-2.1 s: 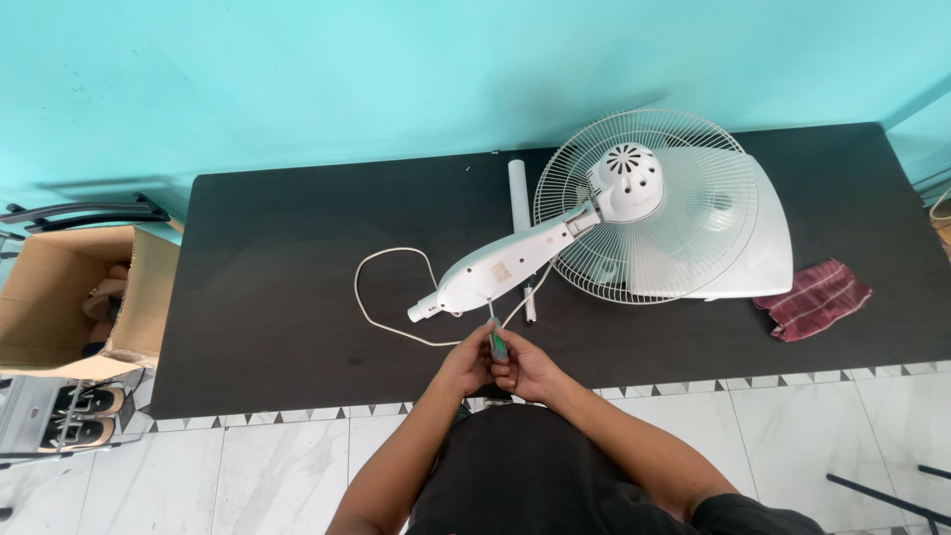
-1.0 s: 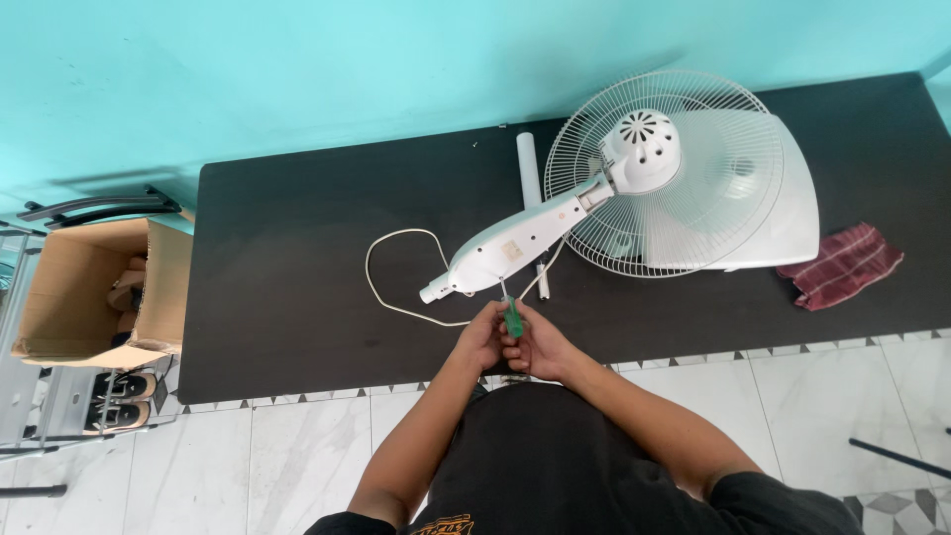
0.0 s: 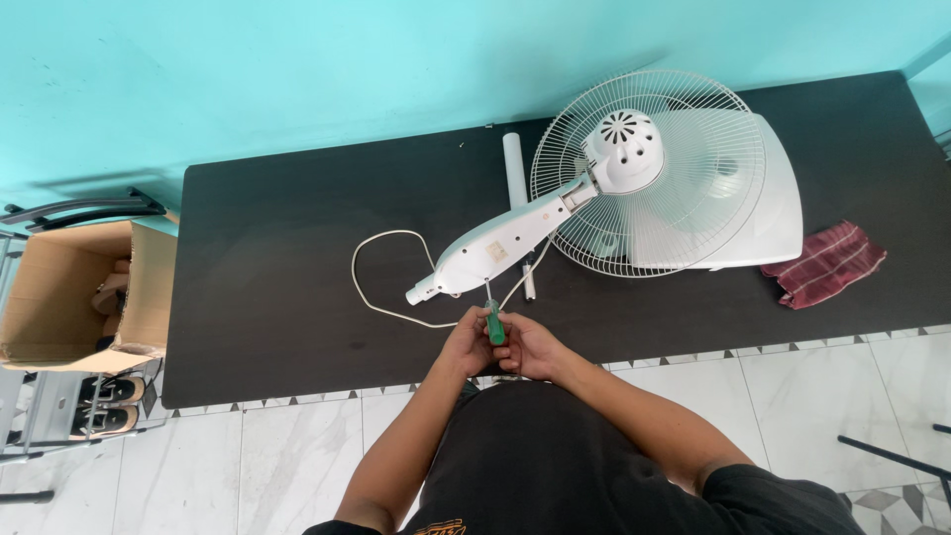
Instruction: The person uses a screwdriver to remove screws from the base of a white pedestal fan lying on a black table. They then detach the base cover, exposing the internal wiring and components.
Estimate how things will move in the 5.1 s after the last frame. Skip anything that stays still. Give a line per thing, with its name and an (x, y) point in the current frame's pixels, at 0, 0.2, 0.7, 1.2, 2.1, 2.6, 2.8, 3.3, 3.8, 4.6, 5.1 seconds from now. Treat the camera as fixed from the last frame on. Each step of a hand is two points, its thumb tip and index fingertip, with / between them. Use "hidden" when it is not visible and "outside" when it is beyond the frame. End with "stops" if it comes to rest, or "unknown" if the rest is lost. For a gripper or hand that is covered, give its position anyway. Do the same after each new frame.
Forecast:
left hand: (486, 307)/(496, 317) (485, 303)/(493, 323) (484, 305)/(490, 323) (492, 304)/(486, 320) (491, 302)/(489, 320) (498, 301)/(501, 321) stops
right hand: (500, 314)/(488, 332) (501, 309)/(491, 327) (502, 311)/(492, 326) (505, 312)/(488, 330) (504, 310)/(489, 329) (509, 308)/(501, 330) (514, 303)/(509, 328) (521, 306)/(509, 329) (518, 313)/(502, 333) (519, 310)/(506, 331) (516, 314)/(498, 332)

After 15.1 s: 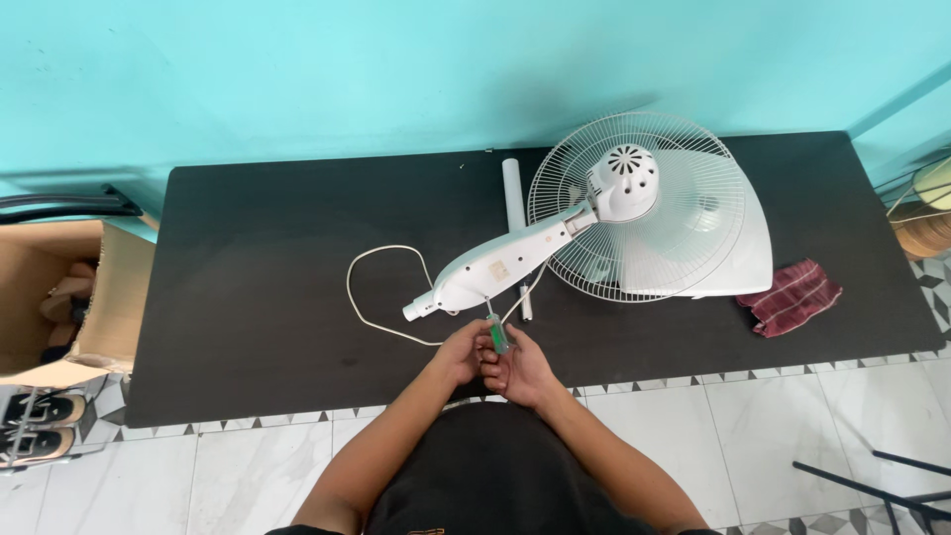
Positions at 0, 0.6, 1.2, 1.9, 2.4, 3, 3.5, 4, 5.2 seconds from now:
left hand: (491, 319)/(491, 332) (488, 318)/(485, 334) (486, 318)/(495, 335) (485, 315)/(498, 327) (482, 319)/(492, 339) (480, 318)/(490, 335) (481, 318)/(479, 337) (483, 320)/(473, 341) (482, 317)/(487, 332)

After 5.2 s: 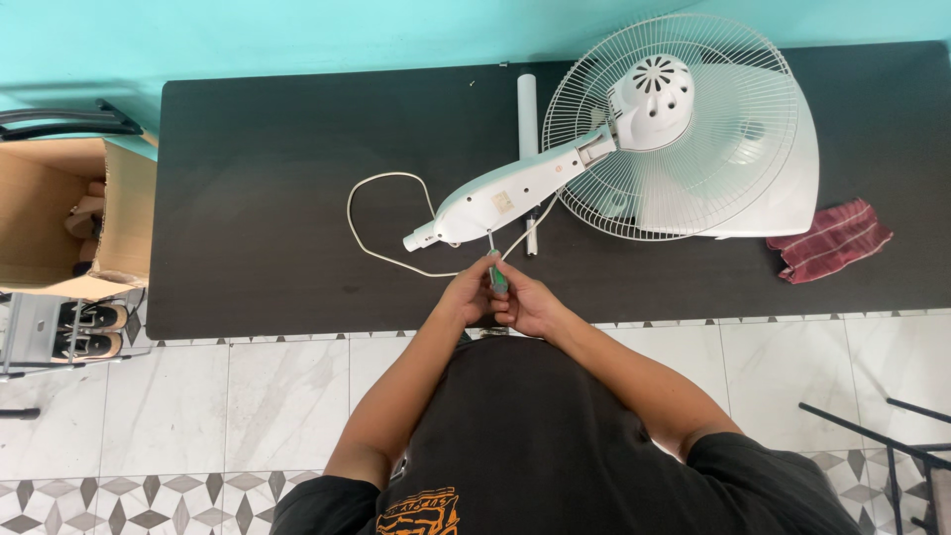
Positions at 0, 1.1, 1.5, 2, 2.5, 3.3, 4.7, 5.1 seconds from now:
green-handled screwdriver: (496, 269) (495, 270) (499, 268) (524, 267) (536, 244) (536, 236) (539, 227) (540, 228)
left hand: (493, 253)/(498, 269) (488, 257)/(511, 264) (494, 251)/(502, 269) (522, 261)/(529, 272) (535, 234)/(540, 247) (532, 221)/(536, 236) (538, 212)/(526, 239) (536, 214)/(527, 242)
right hand: (501, 260)/(490, 280) (503, 262)/(490, 287) (501, 258)/(498, 278) (534, 268)/(523, 284) (547, 243)/(538, 261) (550, 225)/(541, 250) (557, 215)/(537, 245) (551, 214)/(537, 243)

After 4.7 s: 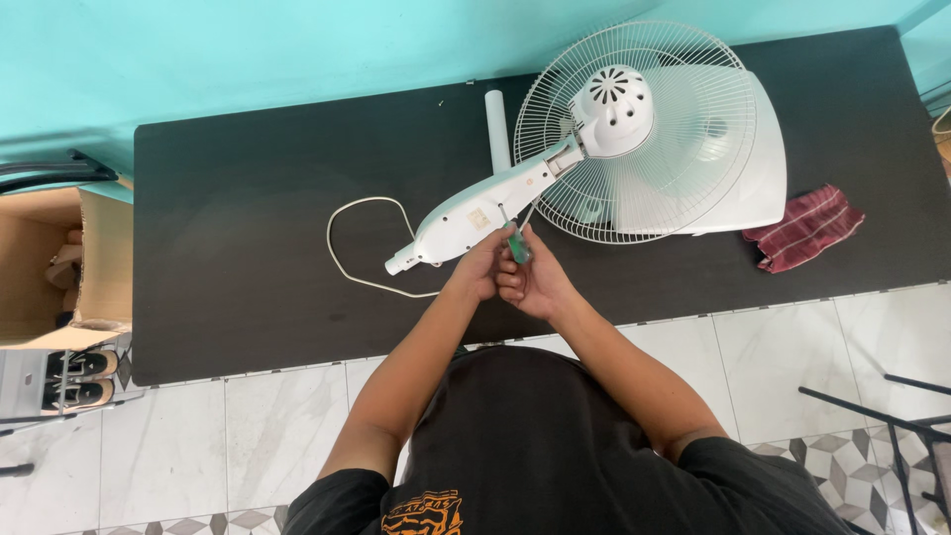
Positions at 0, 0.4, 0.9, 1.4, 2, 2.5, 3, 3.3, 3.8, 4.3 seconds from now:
green-handled screwdriver: (514, 239) (515, 240) (511, 243) (513, 238) (514, 237) (512, 240) (510, 242) (513, 246) (554, 280) (544, 262)
left hand: (512, 224)/(503, 251) (510, 227)/(504, 254) (509, 230)/(514, 246) (504, 232)/(503, 257) (511, 226)/(513, 249) (509, 228)/(513, 245) (500, 223)/(508, 251) (508, 229)/(509, 247) (494, 275)/(484, 255) (422, 271)/(396, 235)
right hand: (530, 226)/(512, 257) (523, 225)/(512, 255) (521, 229)/(510, 259) (525, 225)/(507, 253) (529, 228)/(509, 257) (523, 223)/(510, 254) (517, 229)/(510, 252) (517, 228)/(512, 258) (548, 276)/(552, 295) (539, 277)/(559, 280)

